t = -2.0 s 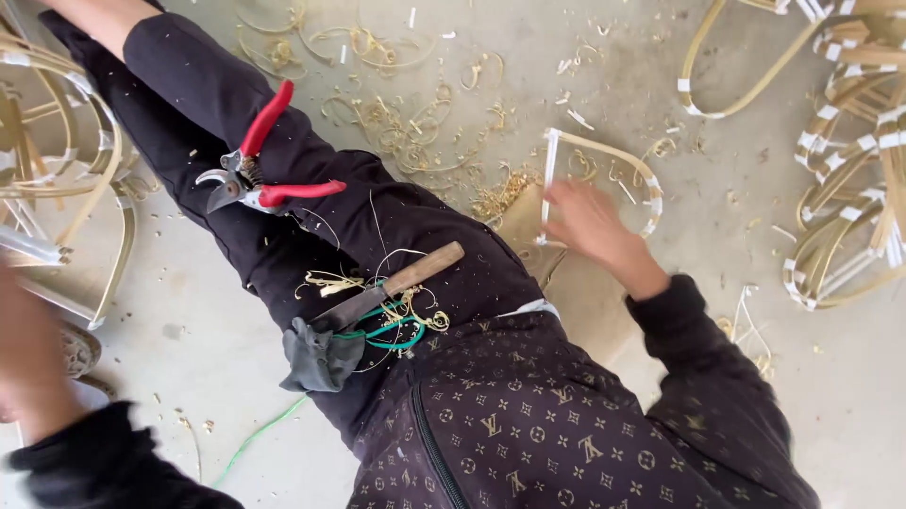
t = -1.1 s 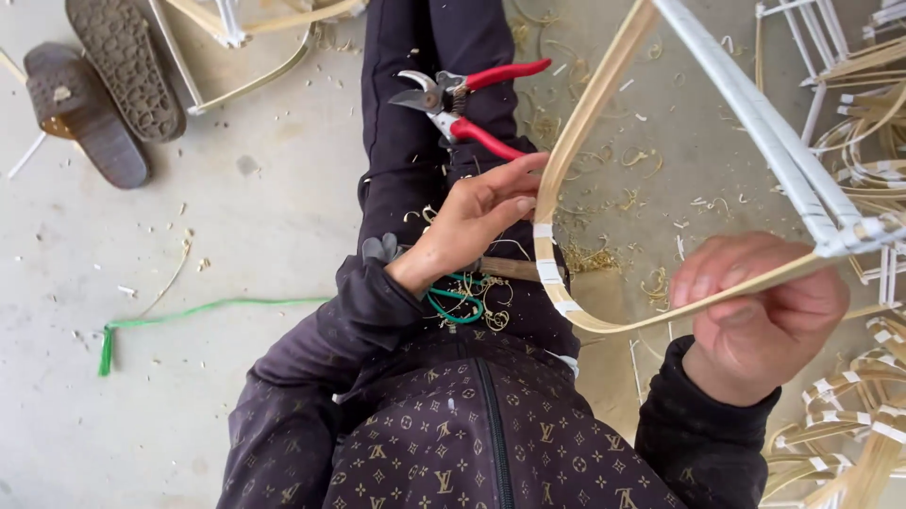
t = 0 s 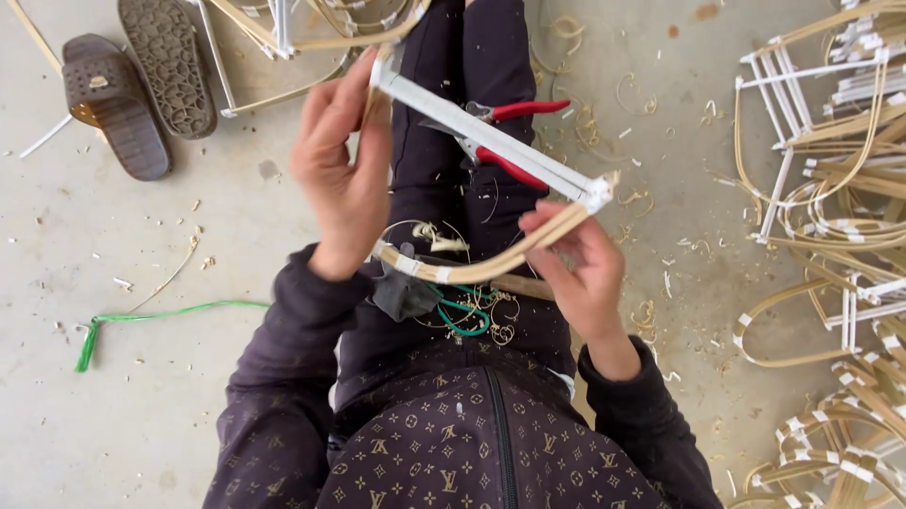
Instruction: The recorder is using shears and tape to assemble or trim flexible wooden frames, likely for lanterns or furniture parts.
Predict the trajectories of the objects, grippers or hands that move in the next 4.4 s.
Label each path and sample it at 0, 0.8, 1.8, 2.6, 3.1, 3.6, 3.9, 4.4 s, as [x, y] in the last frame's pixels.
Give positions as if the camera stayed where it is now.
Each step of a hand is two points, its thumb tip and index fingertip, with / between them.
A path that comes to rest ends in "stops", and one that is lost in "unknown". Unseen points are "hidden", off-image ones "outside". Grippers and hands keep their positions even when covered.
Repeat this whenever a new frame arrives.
U-shaped bamboo frame with white taped crossbar: [478, 184] [416, 414] [408, 430] [391, 362] [413, 359] [415, 371] [402, 383] [410, 351]
red-handled pruning shears: [488, 134] [488, 134] [488, 134] [546, 129] [506, 249] [506, 256] [509, 270] [514, 246]
left hand: [392, 122]/[380, 71] [465, 297]/[485, 288] [473, 348]/[480, 347] [413, 248]/[433, 225] [452, 245]/[474, 226] [460, 264]/[482, 237] [458, 273]/[483, 245] [464, 255]/[491, 237]
right hand: [536, 250]/[542, 210] [509, 293]/[501, 278] [487, 344]/[498, 359] [532, 166]/[547, 114] [514, 273]/[506, 212] [503, 274]/[494, 207] [510, 285]/[498, 228] [513, 253]/[513, 223]

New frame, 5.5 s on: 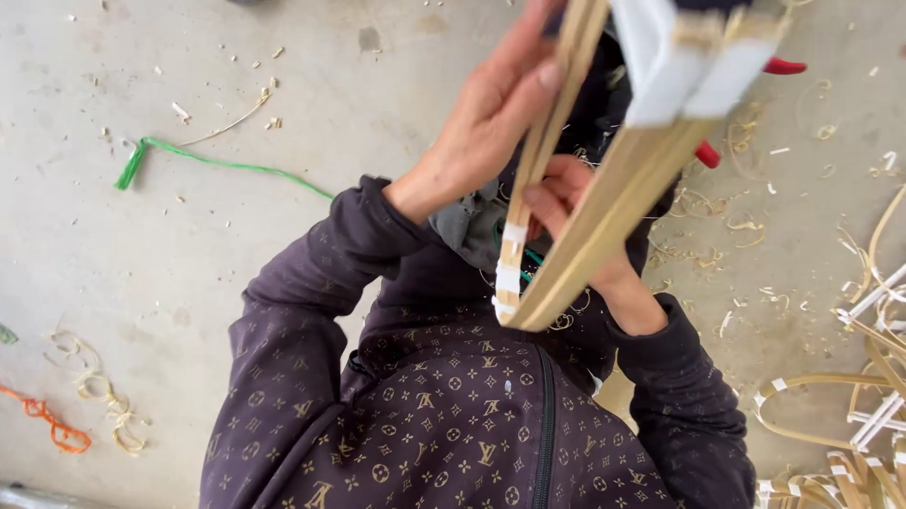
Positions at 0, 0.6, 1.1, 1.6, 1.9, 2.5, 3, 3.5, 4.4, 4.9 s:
U-shaped bamboo frame with white taped crossbar: [609, 141] [594, 150] [641, 95] [740, 210] [750, 203] [546, 316] [495, 127] [290, 80] [596, 143] [643, 206]
wooden-handled knife: [599, 254] [599, 254] [599, 254] [599, 254] [599, 254] [599, 254] [567, 226] [557, 202] [679, 232] [541, 274]
crumpled grey work glove: [471, 226] [471, 226] [471, 226] [471, 226] [471, 226] [471, 226] [471, 226] [494, 192] [645, 31] [645, 31]
left hand: [549, 74]/[562, 12] [539, 204]/[555, 157] [471, 129]/[456, 70] [493, 222]/[500, 200] [505, 244]/[519, 223] [472, 120]/[511, 125] [432, 153]/[451, 156] [375, 130]/[398, 110] [481, 166]/[512, 152] [517, 201]/[541, 210]
right hand: [529, 191]/[530, 171] [611, 168]/[594, 150] [661, 203]/[652, 157] [650, 188]/[682, 120] [665, 171]/[679, 121] [580, 240]/[546, 227] [560, 212]/[564, 183] [525, 231]/[552, 161] [666, 225]/[674, 171] [529, 275]/[524, 227]

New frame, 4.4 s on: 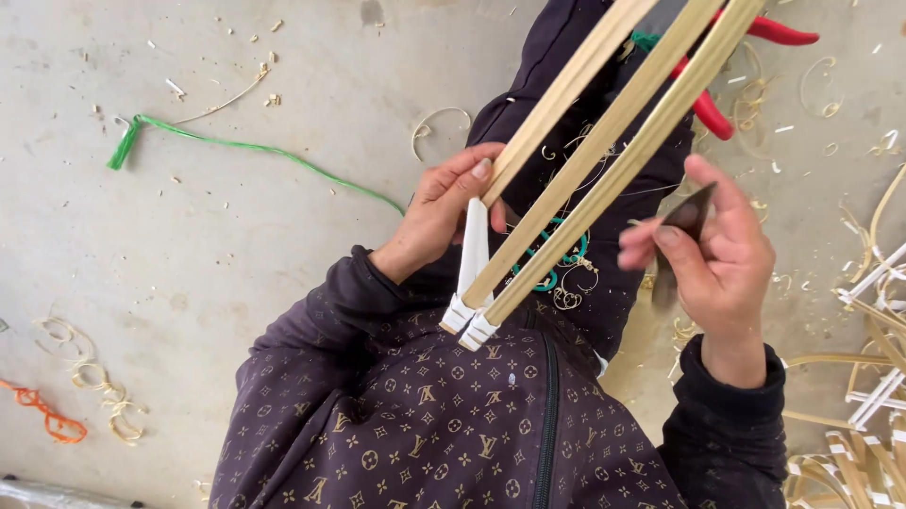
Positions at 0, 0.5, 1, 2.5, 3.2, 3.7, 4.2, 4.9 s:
U-shaped bamboo frame with white taped crossbar: [595, 141] [639, 206] [608, 307] [620, 348] [596, 342] [641, 351] [643, 357] [603, 362]
wooden-handled knife: [679, 233] [540, 273] [542, 277] [551, 289] [578, 289] [511, 299] [506, 300] [558, 287]
left hand: [478, 163]/[508, 149] [513, 199]/[536, 209] [490, 231]/[510, 245] [476, 248]/[499, 260] [462, 249]/[485, 253] [481, 246]/[503, 258] [481, 250]/[505, 258] [490, 260]/[502, 264]
right hand: [664, 226]/[672, 172] [524, 274]/[519, 226] [529, 283]/[530, 250] [542, 292]/[546, 263] [566, 282]/[561, 255] [523, 299]/[521, 260] [515, 297]/[507, 274] [569, 281]/[564, 269]

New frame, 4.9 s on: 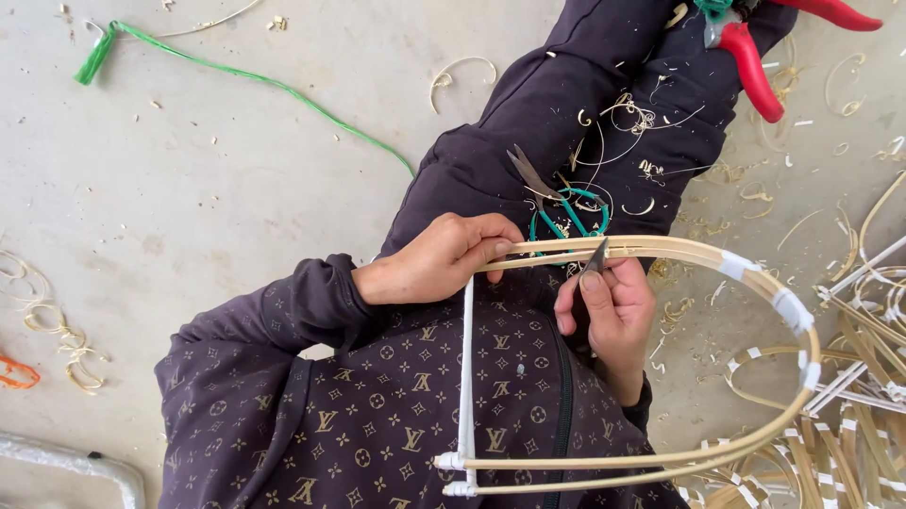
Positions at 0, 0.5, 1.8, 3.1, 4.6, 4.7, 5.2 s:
U-shaped bamboo frame with white taped crossbar: [623, 361] [669, 355] [672, 374] [639, 370] [574, 377] [559, 379] [560, 366]
wooden-handled knife: [589, 283] [545, 282] [525, 295] [526, 295] [541, 290] [548, 290] [539, 282]
left hand: [510, 244]/[521, 248] [537, 213]/[559, 220] [535, 231]/[551, 247] [516, 244]/[543, 248] [494, 268]/[523, 270] [485, 270]/[514, 273] [476, 269]/[507, 271]
right hand: [592, 273]/[586, 258] [548, 276]/[560, 233] [535, 288]/[540, 245] [530, 290]/[527, 251] [546, 283]/[539, 279] [551, 283]/[544, 277] [546, 277]/[552, 246]

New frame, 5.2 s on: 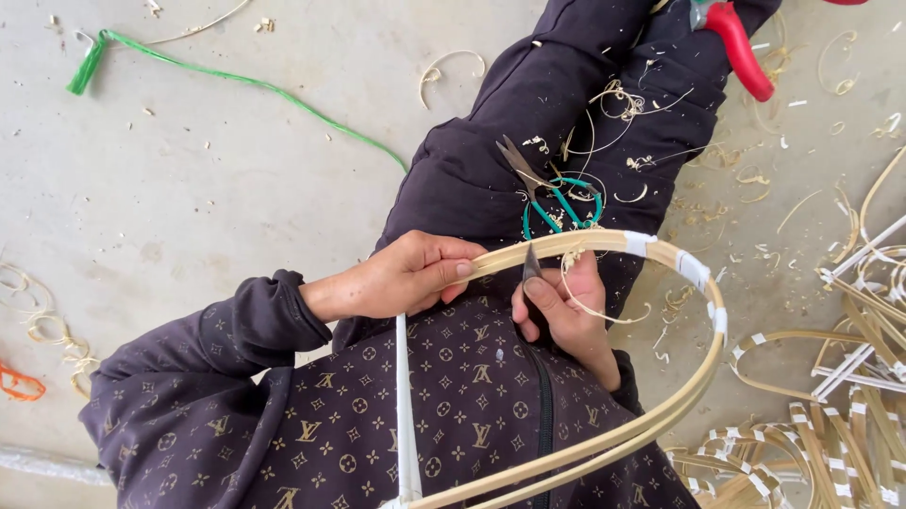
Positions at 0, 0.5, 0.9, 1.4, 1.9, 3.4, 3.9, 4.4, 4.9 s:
U-shaped bamboo frame with white taped crossbar: [552, 368] [521, 389] [533, 380] [513, 385] [499, 385] [489, 393] [501, 391] [485, 389] [499, 262]
wooden-handled knife: [532, 283] [537, 291] [528, 288] [530, 287] [514, 282] [516, 287] [510, 289] [524, 280] hidden
left hand: [467, 271]/[500, 273] [432, 289]/[467, 284] [446, 278]/[478, 278] [432, 286]/[463, 285] [460, 278]/[496, 267] [467, 282]/[495, 280] [478, 280]/[509, 272] [461, 275]/[488, 268] [499, 223]/[519, 187]
right hand: [539, 278]/[545, 247] [542, 283]/[534, 275] [529, 282]/[525, 282] [535, 283]/[524, 272] [520, 281]/[512, 267] [521, 283]/[507, 277] [513, 281]/[503, 282] [532, 270]/[517, 266] [538, 245]/[582, 194]

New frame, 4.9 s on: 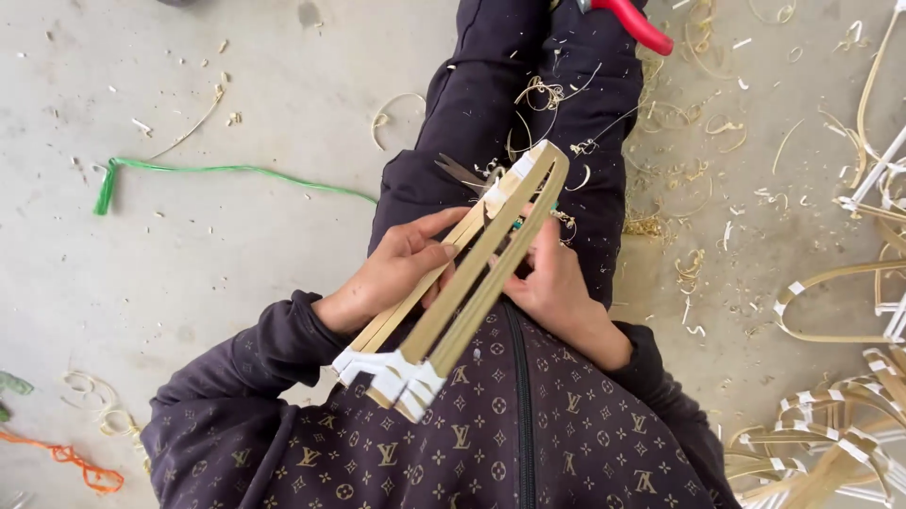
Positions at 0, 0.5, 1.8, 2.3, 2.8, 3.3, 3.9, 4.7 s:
U-shaped bamboo frame with white taped crossbar: [460, 283] [492, 202] [486, 263] [490, 271] [500, 272] [503, 263] [499, 208] [536, 149]
wooden-handled knife: hidden hidden [524, 251] [529, 243] [525, 245] [527, 245] [533, 255] [639, 290]
left hand: [450, 248]/[468, 211] [496, 191]/[514, 176] [488, 205]/[505, 192] [484, 211]/[506, 194] [486, 209]/[508, 192] [485, 208]/[508, 191] [473, 193]/[490, 174] [473, 200]/[490, 161]
right hand: [492, 260]/[521, 205] [520, 212]/[519, 175] [510, 209]/[501, 183] [520, 206]/[504, 194] [514, 206]/[501, 192] [518, 206]/[502, 191] [503, 258]/[543, 188] [682, 194]/[750, 155]

